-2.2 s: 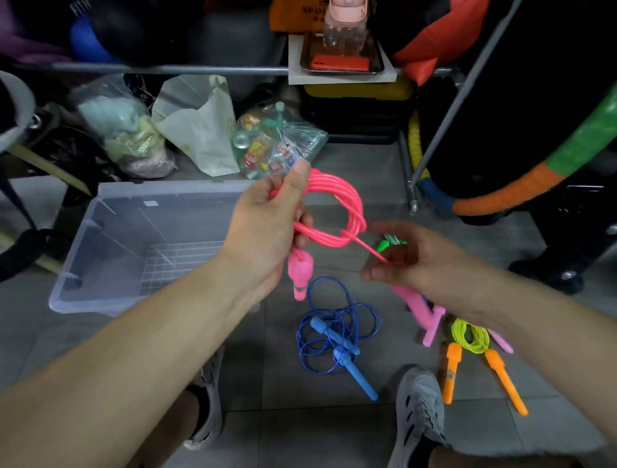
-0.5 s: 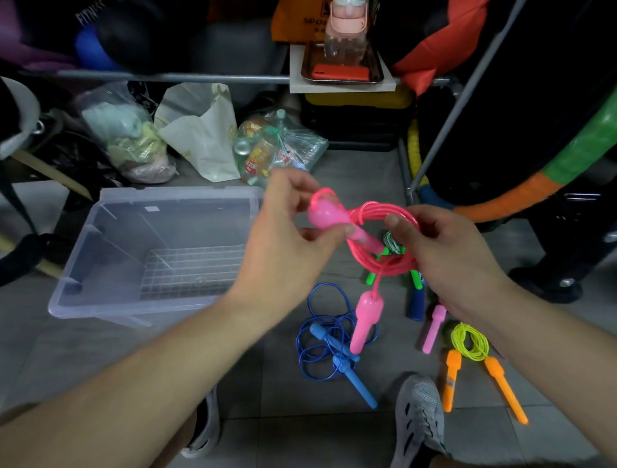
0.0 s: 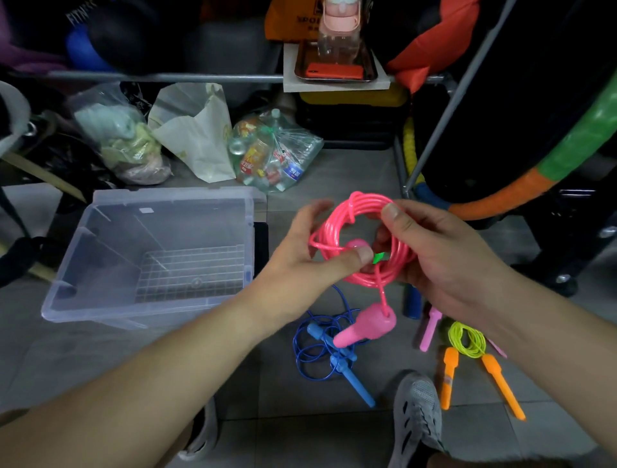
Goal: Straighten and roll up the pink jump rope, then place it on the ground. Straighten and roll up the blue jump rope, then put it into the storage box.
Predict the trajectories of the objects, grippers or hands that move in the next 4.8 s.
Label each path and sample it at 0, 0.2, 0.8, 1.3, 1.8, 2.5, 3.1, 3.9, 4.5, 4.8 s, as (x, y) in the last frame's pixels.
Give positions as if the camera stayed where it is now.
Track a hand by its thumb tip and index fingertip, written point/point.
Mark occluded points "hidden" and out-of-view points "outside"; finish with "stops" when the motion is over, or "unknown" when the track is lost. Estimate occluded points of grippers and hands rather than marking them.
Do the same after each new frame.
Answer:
pink jump rope: (362, 247) (382, 238) (405, 229) (380, 218) (349, 209) (349, 215) (342, 246) stops
blue jump rope with light blue handles: (326, 345) (326, 345) (326, 345) (326, 345) (326, 345) (326, 345) (328, 346) (325, 319) (316, 360) (308, 349)
left hand: (371, 255)/(345, 213) (378, 251)/(374, 249) (404, 225)/(399, 250) (367, 215)/(369, 232) (344, 221)/(343, 224) (319, 236)/(308, 233) (319, 326)/(303, 322) (334, 293)/(329, 289) (321, 231)/(313, 295) (301, 216)/(319, 223)
right hand: (385, 212)/(369, 219) (404, 194)/(391, 200) (426, 185)/(414, 194) (383, 226)/(376, 233) (350, 232)/(353, 222) (351, 257)/(356, 248) (338, 326)/(343, 321) (323, 300)/(329, 298) (340, 304)/(361, 281) (328, 348)/(333, 314)

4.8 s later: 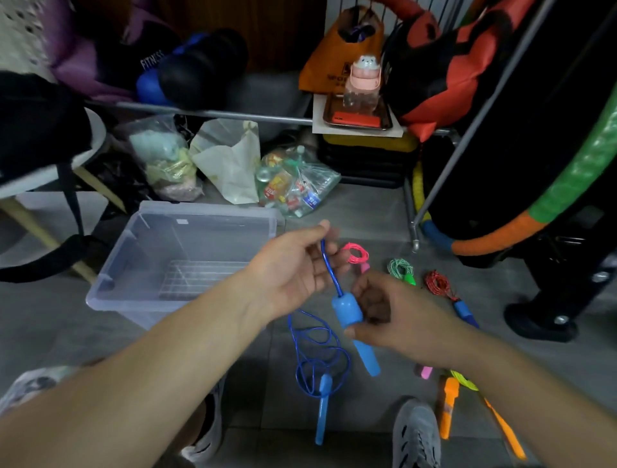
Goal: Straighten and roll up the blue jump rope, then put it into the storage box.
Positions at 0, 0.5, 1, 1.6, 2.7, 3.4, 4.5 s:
blue jump rope with light blue handles: (326, 338) (324, 326) (339, 306) (328, 314) (343, 272) (356, 293) (369, 295)
left hand: (331, 226)/(344, 233) (375, 235)/(392, 265) (355, 221)/(367, 235) (368, 221)/(381, 248) (351, 226)/(364, 216) (385, 252)/(416, 247) (395, 258)/(419, 256)
right hand: (345, 333)/(351, 306) (355, 275)/(356, 280) (403, 238)/(401, 248) (410, 226)/(408, 235) (369, 277)/(371, 289) (389, 225)/(405, 256) (418, 211)/(420, 224)

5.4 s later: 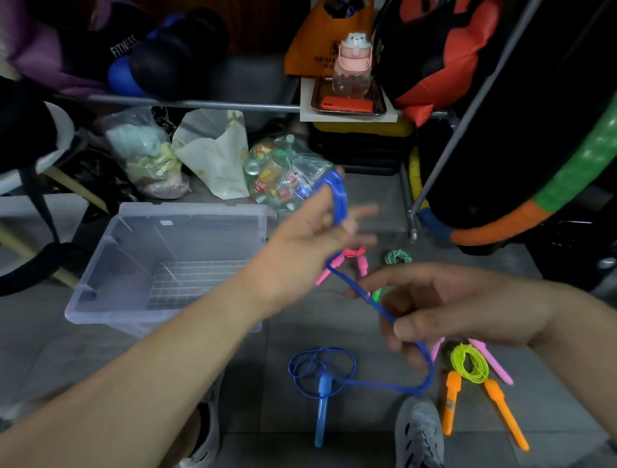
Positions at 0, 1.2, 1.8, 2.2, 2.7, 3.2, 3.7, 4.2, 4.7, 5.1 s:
blue jump rope with light blue handles: (337, 246) (325, 233) (362, 289) (363, 264) (322, 233) (374, 278) (322, 210) (370, 277) (371, 269) (369, 282)
left hand: (350, 221)/(350, 182) (331, 200)/(340, 175) (389, 262)/(406, 260) (372, 231)/(395, 206) (334, 221)/(342, 218) (390, 269)/(418, 251) (339, 200)/(343, 178) (390, 276)/(388, 286) (380, 237)/(414, 254) (383, 258)/(414, 277)
right hand: (399, 333)/(356, 298) (377, 326)/(361, 312) (409, 229)/(403, 236) (381, 250)/(382, 274) (380, 313)/(391, 326) (400, 228)/(393, 242) (370, 301)/(358, 293) (441, 240)/(420, 244) (401, 230)/(402, 254) (397, 229)/(402, 263)

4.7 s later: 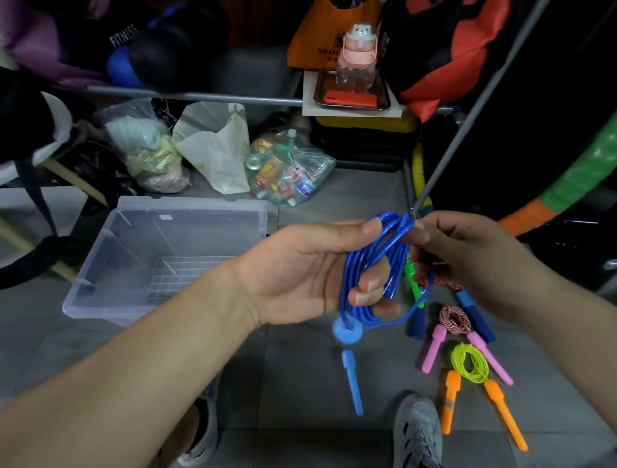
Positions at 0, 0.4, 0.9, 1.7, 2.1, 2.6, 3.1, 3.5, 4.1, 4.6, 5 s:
blue jump rope with light blue handles: (374, 270) (372, 283) (338, 211) (374, 268) (326, 194) (364, 272) (375, 282) (370, 270) (371, 262) (350, 253) (368, 261)
left hand: (385, 237)/(420, 255) (388, 259)/(419, 278) (332, 176)/(353, 157) (380, 231)/(419, 241) (293, 148)/(327, 151) (393, 274)/(387, 278) (374, 251)/(373, 270) (357, 250)/(356, 271) (351, 223)/(355, 262) (328, 209)/(334, 236) (350, 218)/(354, 262)
right hand: (406, 230)/(406, 254) (401, 229)/(406, 264) (364, 306)/(365, 315) (401, 230)/(392, 253) (373, 272)/(377, 287) (413, 230)/(426, 242) (404, 221)/(403, 237) (398, 231)/(395, 255) (383, 252)/(376, 247) (407, 308)/(407, 295) (445, 216)/(435, 206)

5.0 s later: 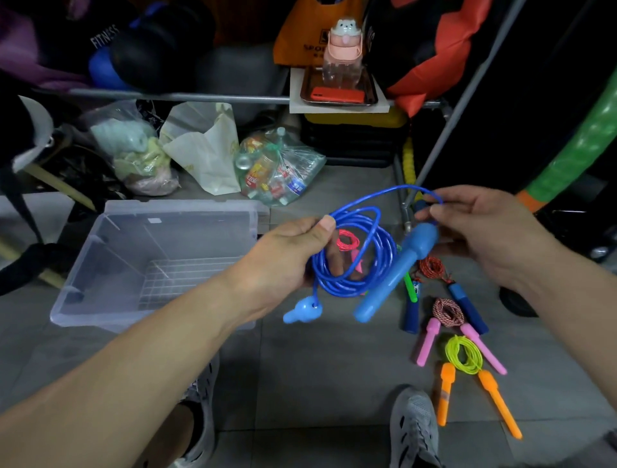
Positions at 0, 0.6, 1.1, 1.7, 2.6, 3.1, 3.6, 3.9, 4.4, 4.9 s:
blue jump rope with light blue handles: (355, 259) (365, 279) (370, 270) (367, 274) (369, 269) (369, 271) (347, 244) (338, 237) (308, 217) (335, 232)
left hand: (334, 215)/(338, 260) (351, 247)/(367, 264) (356, 244)/(366, 261) (357, 248)/(358, 269) (353, 243)/(363, 263) (351, 245)/(359, 263) (334, 218)/(335, 242) (322, 210)/(328, 228) (280, 191)/(295, 197) (308, 208)/(322, 227)
right hand: (431, 210)/(421, 200) (440, 185)/(431, 179) (398, 209)/(403, 194) (368, 242)/(356, 239) (404, 197)/(395, 214) (376, 228)/(361, 239) (336, 269)/(332, 254) (341, 282)/(327, 265) (412, 185)/(413, 225) (410, 199)/(396, 211)

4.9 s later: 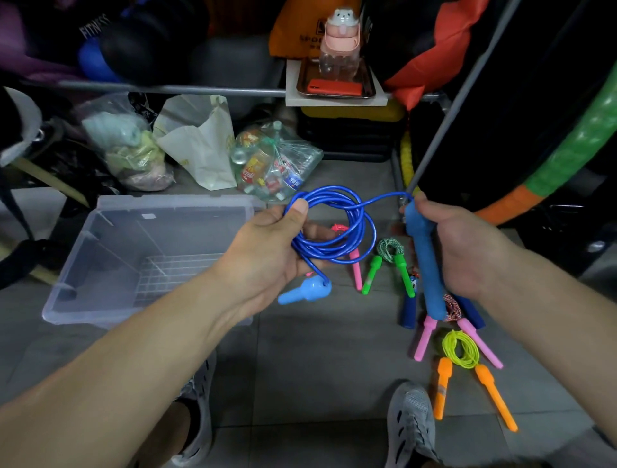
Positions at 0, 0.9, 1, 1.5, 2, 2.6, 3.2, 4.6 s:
blue jump rope with light blue handles: (332, 227) (363, 244) (356, 246) (336, 222) (297, 210) (340, 241) (330, 229) (378, 230)
left hand: (304, 203)/(318, 222) (331, 219)/(347, 240) (327, 217)/(346, 231) (318, 201)/(325, 213) (268, 179)/(284, 184) (326, 207)/(343, 214) (314, 194)/(333, 199) (324, 277)/(322, 258)
right hand: (408, 193)/(394, 206) (398, 185)/(387, 206) (386, 194)/(368, 216) (352, 240)/(329, 260) (359, 302)/(356, 301) (362, 220)/(359, 209) (357, 216)/(345, 237) (399, 199)/(386, 210)

